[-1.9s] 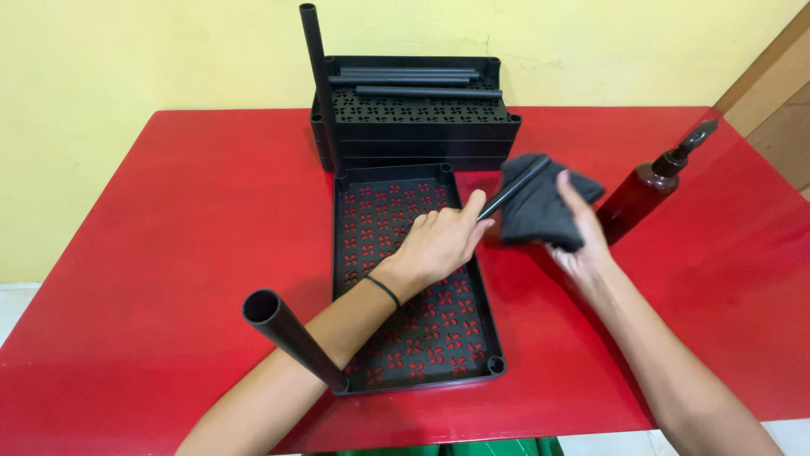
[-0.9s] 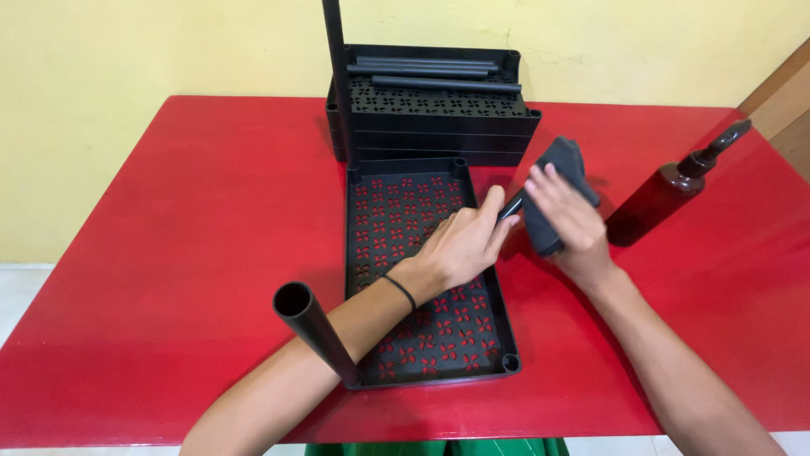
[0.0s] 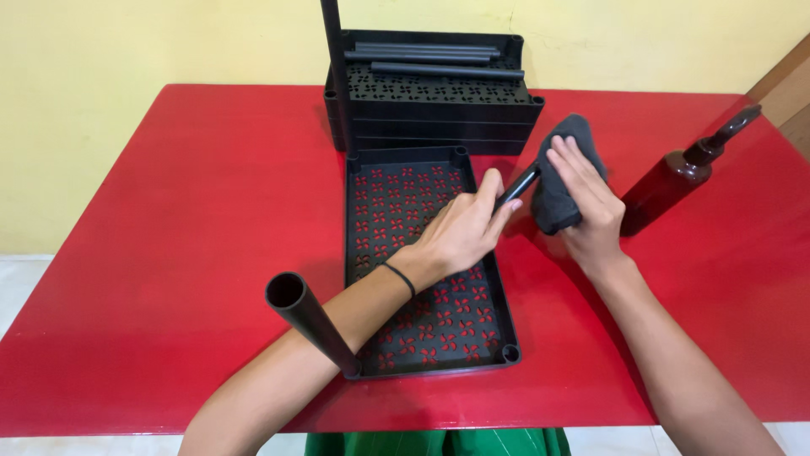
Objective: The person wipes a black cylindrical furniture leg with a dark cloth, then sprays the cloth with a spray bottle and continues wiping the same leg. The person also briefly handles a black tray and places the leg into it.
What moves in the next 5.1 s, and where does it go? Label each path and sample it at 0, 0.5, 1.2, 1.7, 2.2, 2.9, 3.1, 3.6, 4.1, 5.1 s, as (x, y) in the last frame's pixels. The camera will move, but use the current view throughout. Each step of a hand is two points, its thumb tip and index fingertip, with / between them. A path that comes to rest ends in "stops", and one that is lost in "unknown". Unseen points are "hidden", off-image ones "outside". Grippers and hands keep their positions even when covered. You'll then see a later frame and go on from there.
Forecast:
black cylindrical furniture leg: (510, 195) (506, 203) (515, 201) (515, 196) (515, 200) (514, 197) (520, 196) (518, 196) (514, 184) (534, 181)
dark grey cloth: (564, 175) (564, 179) (580, 167) (561, 182) (569, 181) (560, 185) (587, 164) (559, 183) (554, 187) (561, 189)
left hand: (513, 203)/(494, 195) (521, 215)/(498, 203) (524, 211)/(515, 206) (512, 200)/(512, 204) (516, 213)/(503, 199) (520, 212)/(508, 206) (517, 201)/(524, 209) (519, 208)/(511, 207) (514, 210)/(499, 192) (510, 191)/(521, 202)
right hand: (549, 194)/(544, 158) (540, 202)/(546, 165) (558, 182)/(563, 150) (551, 196)/(544, 165) (558, 194)/(553, 162) (548, 195)/(547, 167) (562, 177)/(568, 148) (543, 207)/(545, 170) (537, 200)/(538, 170) (553, 190)/(546, 165)

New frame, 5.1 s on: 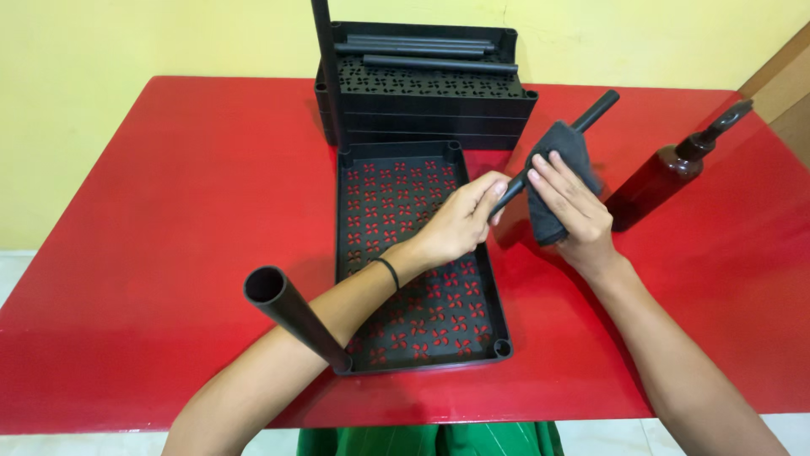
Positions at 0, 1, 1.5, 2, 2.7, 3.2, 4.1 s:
black cylindrical furniture leg: (532, 174) (533, 159) (534, 147) (536, 158) (541, 155) (537, 164) (558, 128)
left hand: (508, 183)/(518, 194) (502, 206)/(493, 192) (503, 184)/(504, 190) (506, 189)/(506, 191) (513, 191)/(517, 186) (517, 207)/(505, 201) (510, 183)/(512, 198)
right hand: (551, 182)/(544, 157) (545, 195)/(534, 164) (536, 195)/(529, 162) (542, 187)/(542, 152) (534, 197)/(538, 165) (541, 189)/(540, 156) (532, 196)/(538, 161)

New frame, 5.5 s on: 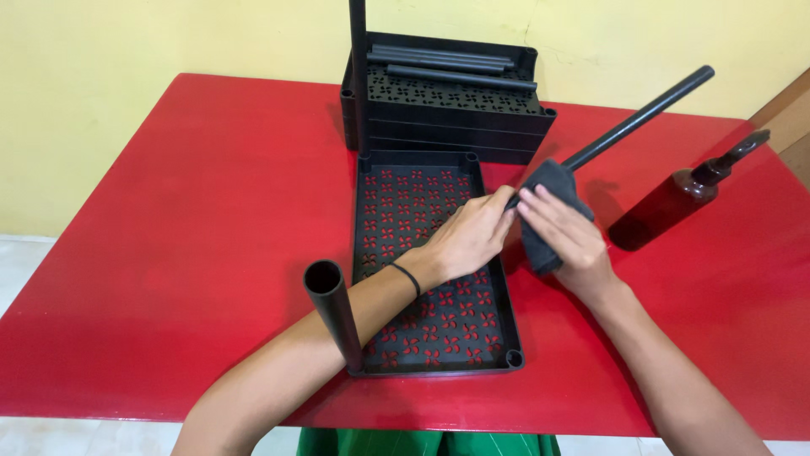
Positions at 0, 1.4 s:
black cylindrical furniture leg: (599, 146) (568, 163)
dark grey cloth: (551, 215) (583, 182)
right hand: (537, 225)/(529, 200) (569, 188)/(570, 155)

